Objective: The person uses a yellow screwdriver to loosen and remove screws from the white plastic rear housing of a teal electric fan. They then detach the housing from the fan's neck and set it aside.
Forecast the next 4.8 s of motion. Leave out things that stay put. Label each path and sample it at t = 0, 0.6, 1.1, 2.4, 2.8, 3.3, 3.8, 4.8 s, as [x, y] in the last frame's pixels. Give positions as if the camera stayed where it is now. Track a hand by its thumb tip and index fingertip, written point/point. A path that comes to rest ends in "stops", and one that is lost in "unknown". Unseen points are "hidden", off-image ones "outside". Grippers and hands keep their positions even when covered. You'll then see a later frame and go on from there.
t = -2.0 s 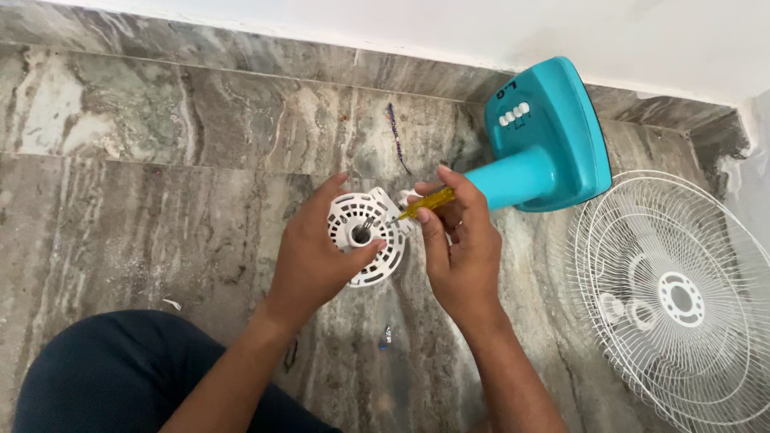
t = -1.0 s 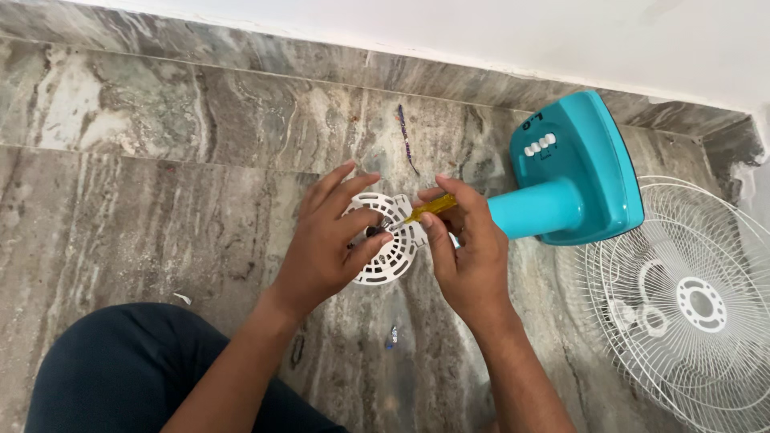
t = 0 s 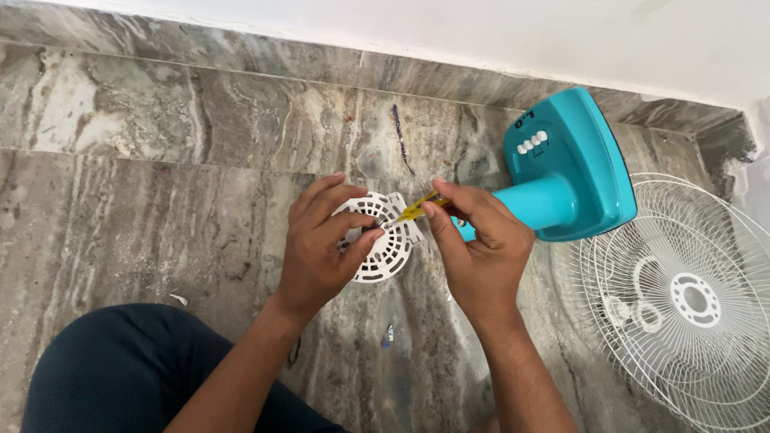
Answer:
yellow screwdriver: [414, 210] [418, 212] [415, 208] [416, 212] [414, 227] [356, 402] [356, 402] [375, 362]
left hand: [381, 233]/[372, 225] [384, 233]/[374, 225] [383, 233]/[373, 223] [383, 235]/[372, 225] [383, 233]/[372, 224] [381, 234]/[371, 216] [362, 264]/[359, 253] [360, 350]/[361, 339]
right hand: [428, 204]/[438, 180] [432, 204]/[445, 181] [433, 206]/[439, 180] [430, 210]/[434, 185] [446, 210]/[428, 188] [434, 210]/[427, 202] [422, 258]/[420, 246] [386, 363]/[399, 354]

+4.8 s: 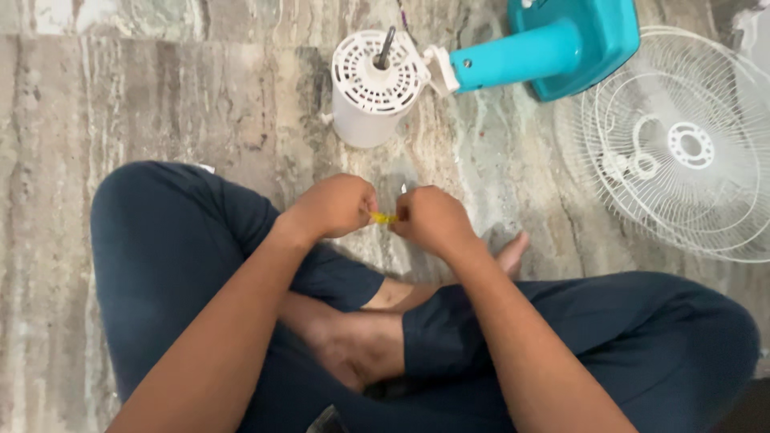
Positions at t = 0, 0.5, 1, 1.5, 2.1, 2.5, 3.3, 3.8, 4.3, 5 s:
yellow screwdriver: [384, 218] [419, 90] outside outside [436, 3] [434, 0] outside outside outside outside
teal fan with white motor housing: [496, 63] [496, 63] [496, 63] [518, 39] [511, 41] [506, 43] [518, 33] [523, 34] stops
left hand: [368, 219]/[368, 211] [397, 96]/[396, 72] [387, 34]/[389, 29] [391, 66]/[386, 49] [383, 62]/[379, 50] [382, 62]/[380, 52] [373, 60]/[378, 52] stops
right hand: [393, 228]/[404, 221] [427, 133]/[432, 129] [466, 7]/outside [429, 34]/[436, 15] [427, 43]/[437, 17] [420, 34]/[419, 17] [431, 16]/outside [427, 17]/outside [439, 7]/outside [439, 6]/outside

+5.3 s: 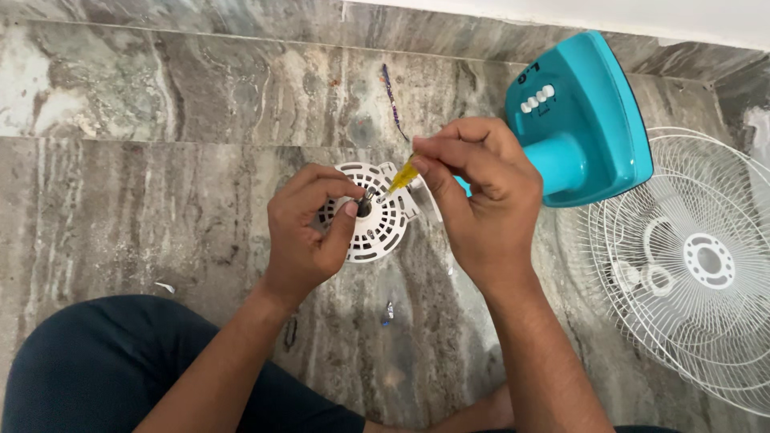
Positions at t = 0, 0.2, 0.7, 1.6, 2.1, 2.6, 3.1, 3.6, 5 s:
teal fan with white motor housing: [540, 166] [543, 162] [530, 164] [536, 163] [537, 163] [534, 166] [533, 164] [524, 166] [534, 165]

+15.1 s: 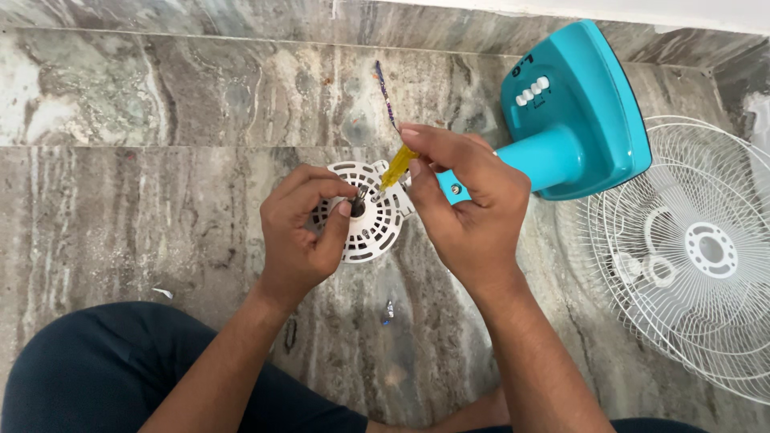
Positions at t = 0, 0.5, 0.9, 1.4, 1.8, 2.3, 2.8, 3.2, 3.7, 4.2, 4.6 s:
yellow screwdriver: [396, 168] [394, 168] [391, 173] [390, 174] [388, 176] [392, 170] [394, 172] [410, 166] [416, 164] [421, 161] [426, 163]
teal fan with white motor housing: [519, 161] [517, 163] [516, 162] [517, 162] [517, 162] [515, 162] [513, 164] [534, 159] [538, 158] [542, 159] [545, 163]
left hand: [343, 201]/[350, 193] [342, 202]/[351, 192] [344, 202]/[352, 191] [344, 202]/[350, 192] [345, 203]/[351, 192] [344, 202]/[350, 191] [345, 202]/[351, 190] [353, 204]/[353, 192] [373, 218]/[360, 199] [372, 221]/[360, 209] [375, 221]/[364, 213]
right hand: [416, 163]/[410, 140] [408, 166]/[410, 138] [400, 172]/[399, 148] [397, 173]/[397, 148] [394, 177]/[397, 149] [397, 177]/[400, 149] [402, 175]/[400, 149] [425, 157]/[432, 132] [439, 147]/[448, 123] [448, 140]/[455, 116] [459, 137]/[459, 116]

